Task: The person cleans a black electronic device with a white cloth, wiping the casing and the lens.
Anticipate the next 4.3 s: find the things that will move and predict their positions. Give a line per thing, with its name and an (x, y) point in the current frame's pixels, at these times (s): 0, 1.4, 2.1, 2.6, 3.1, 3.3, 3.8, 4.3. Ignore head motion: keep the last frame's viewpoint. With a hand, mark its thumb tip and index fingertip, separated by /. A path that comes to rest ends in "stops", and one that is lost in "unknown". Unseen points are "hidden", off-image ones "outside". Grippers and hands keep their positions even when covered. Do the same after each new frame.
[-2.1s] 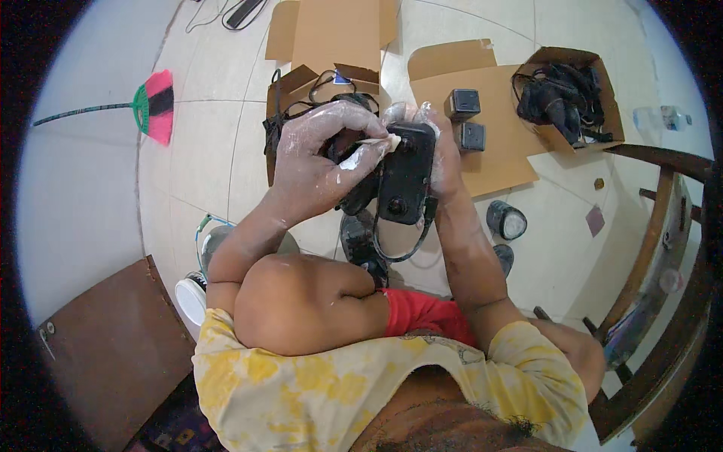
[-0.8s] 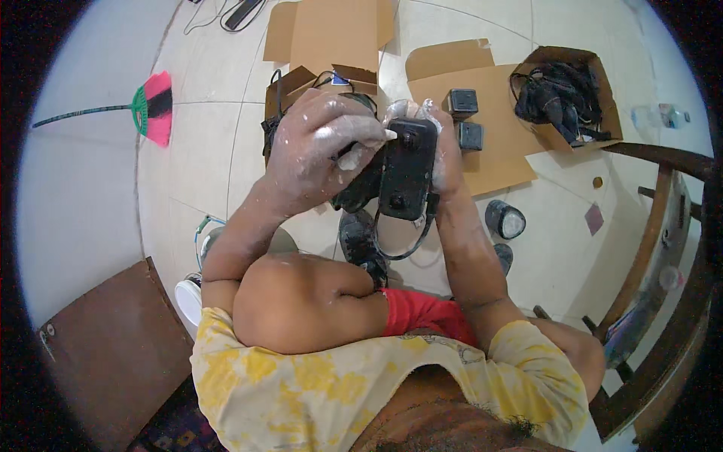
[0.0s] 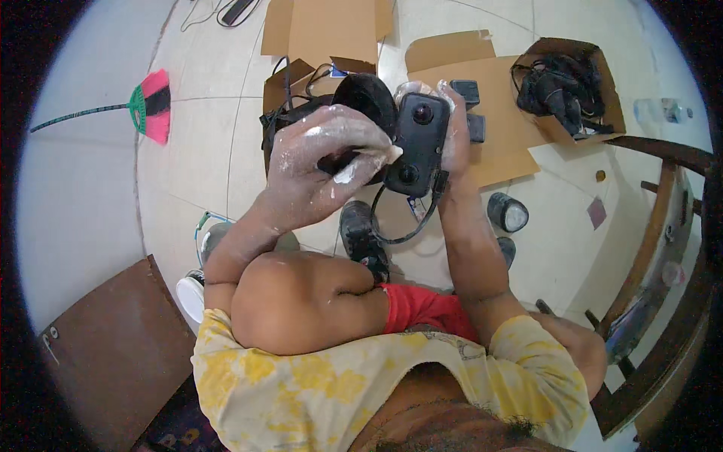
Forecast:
crumpled white wipe: (393, 154) (412, 180) (405, 172) (394, 155) (398, 163) (397, 173) (392, 152) (410, 180)
left hand: (379, 154)/(381, 141) (391, 180)/(399, 174) (391, 170)/(397, 159) (384, 158)/(387, 146) (389, 166)/(388, 156) (384, 176)/(387, 166) (383, 156)/(383, 146) (391, 167)/(396, 161)

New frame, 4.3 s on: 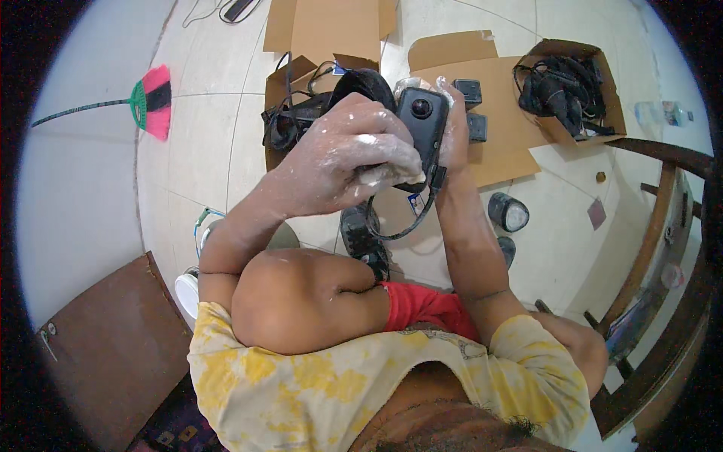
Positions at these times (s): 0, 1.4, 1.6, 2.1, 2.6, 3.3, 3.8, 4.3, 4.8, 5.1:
black dual-lens camera mounted on a cap: (421, 133) (409, 140) (425, 154) (424, 187) (421, 195) (409, 128) (404, 124) (397, 119) (371, 126) (374, 128)
crumpled white wipe: (415, 177) (373, 162) (254, 70) (258, 51) (316, 49) (310, 50) stops
left hand: (396, 164)/(401, 157) (358, 162)/(364, 154) (263, 72)/(265, 57) (262, 51)/(267, 46) (321, 48)/(317, 47) (339, 58)/(341, 51) (336, 62)/(340, 57) (328, 77)/(331, 68) (336, 87)/(331, 86) (339, 80)/(334, 83)
right hand: (448, 81)/(404, 88) (439, 85)/(398, 89) (443, 96)/(402, 106) (429, 132)/(398, 164) (427, 144)/(396, 166) (414, 96)/(394, 106) (421, 90)/(399, 103) (439, 108)/(408, 105) (373, 159)/(384, 113) (374, 157)/(393, 118)

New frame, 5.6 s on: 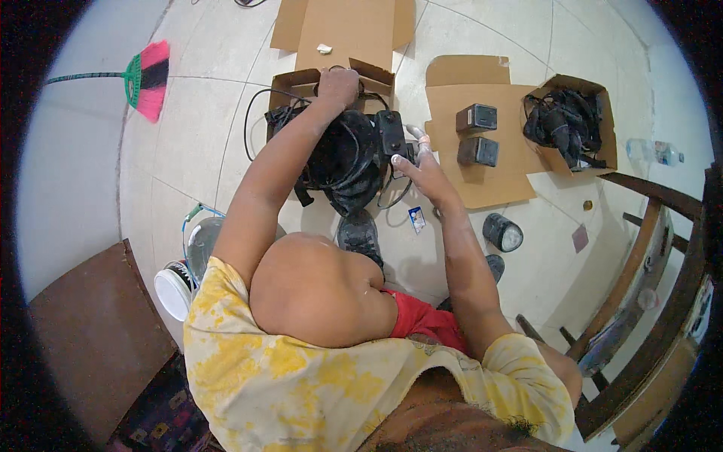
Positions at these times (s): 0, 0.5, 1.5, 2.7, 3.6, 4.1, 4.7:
black dual-lens camera mounted on a cap: (391, 134) (391, 133) (411, 146) stops
left hand: (352, 84)/(349, 82) (353, 83)/(347, 83) (427, 123)/(424, 120) (431, 154)/(438, 115) (426, 123)/(428, 105) (419, 123)/(418, 110) (312, 53)/(320, 54)
right hand: (392, 159)/(411, 129) (399, 154)/(419, 126) (442, 130)/(448, 122) (453, 137)/(454, 133) (454, 131)/(453, 125) (451, 129)/(453, 120) (437, 141)/(443, 131)

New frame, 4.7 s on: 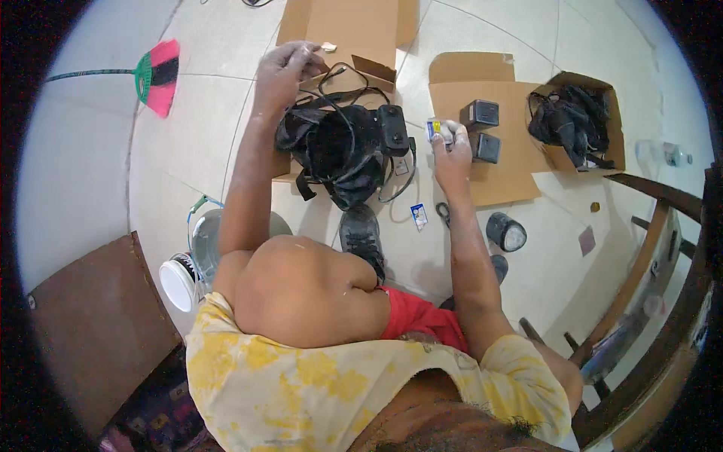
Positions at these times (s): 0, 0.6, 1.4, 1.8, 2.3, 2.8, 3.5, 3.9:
black dual-lens camera mounted on a cap: (392, 130) (392, 130) (392, 130) (392, 130) (405, 137) (407, 133) (407, 137) (405, 130)
small white square wipe: hidden hidden (416, 118) (386, 88) (382, 129) (389, 142) (389, 133) (392, 143)
left hand: (311, 51)/(320, 51) (360, 90)/(364, 83) (411, 118)/(410, 107) (377, 84)/(377, 83) (390, 127)/(394, 123) (380, 146)/(395, 141) (392, 131)/(397, 124) (382, 146)/(397, 144)
right hand: (438, 136)/(444, 126) (431, 137)/(441, 126) (419, 133)/(440, 106) (440, 135)/(453, 122) (416, 138)/(389, 141) stops

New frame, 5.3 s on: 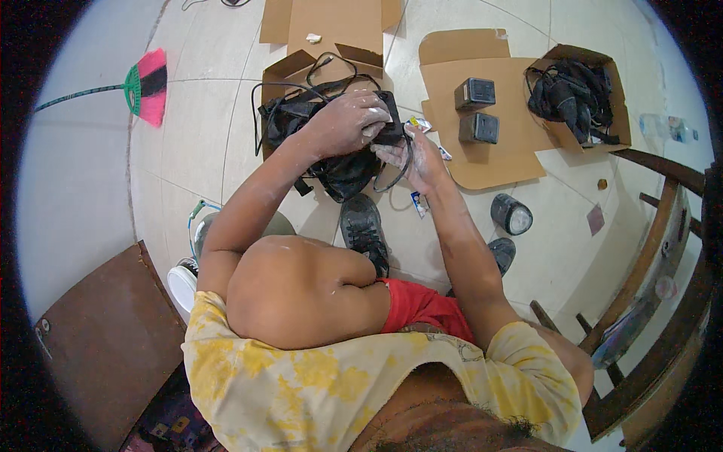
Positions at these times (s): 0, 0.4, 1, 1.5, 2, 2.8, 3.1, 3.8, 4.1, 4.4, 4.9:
black dual-lens camera mounted on a cap: (389, 120) (389, 124) (379, 116) (374, 126) (377, 130) (377, 134) (386, 140) (380, 165) (362, 182) (354, 184) (366, 173)
small white square wipe: (376, 122) (368, 119) (354, 114) (341, 80) (379, 106) (373, 113) (267, 69) (345, 112) (326, 126) (324, 117) (336, 107)
left hand: (377, 126)/(386, 119) (377, 117)/(387, 109) (336, 121)/(351, 112) (327, 82)/(331, 76) (356, 125)/(374, 110) (346, 127)/(366, 113) (266, 76)/(271, 69) (342, 110)/(342, 109) (321, 121)/(320, 121) (318, 112)/(318, 113) (327, 103)/(327, 99)
right hand: (408, 124)/(385, 125) (407, 124)/(385, 126) (399, 129)/(386, 125) (391, 147)/(385, 123) (395, 151)/(392, 122) (392, 153)/(388, 126) (404, 160)/(395, 134) (398, 186)/(384, 158) (384, 206)/(370, 171) (373, 209)/(368, 170) (383, 197)/(371, 166)

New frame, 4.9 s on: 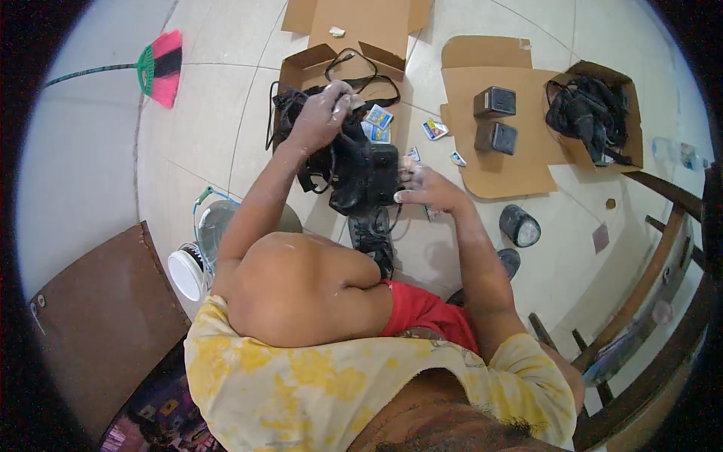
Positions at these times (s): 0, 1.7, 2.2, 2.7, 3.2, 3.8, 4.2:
black dual-lens camera mounted on a cap: (382, 174) (404, 156) stops
small white square wipe: (355, 103) (352, 99) (346, 97) (346, 97) (353, 100) (366, 61) (451, 81)
blue and yellow wipe packet: (378, 116) hidden hidden hidden (402, 109) (468, 112) (538, 126)
left hand: (346, 98)/(346, 94) (344, 101)/(345, 96) (340, 100)/(342, 95) (348, 101)/(349, 96) (345, 99)/(347, 93) (355, 60)/(357, 59) (444, 71)/(442, 69)
right hand: (396, 198)/(386, 165) (378, 101)/(383, 101) (361, 106)/(368, 105) (375, 95)/(377, 97) (422, 118)/(422, 116) (463, 115)/(482, 97) (535, 114)/(542, 109)

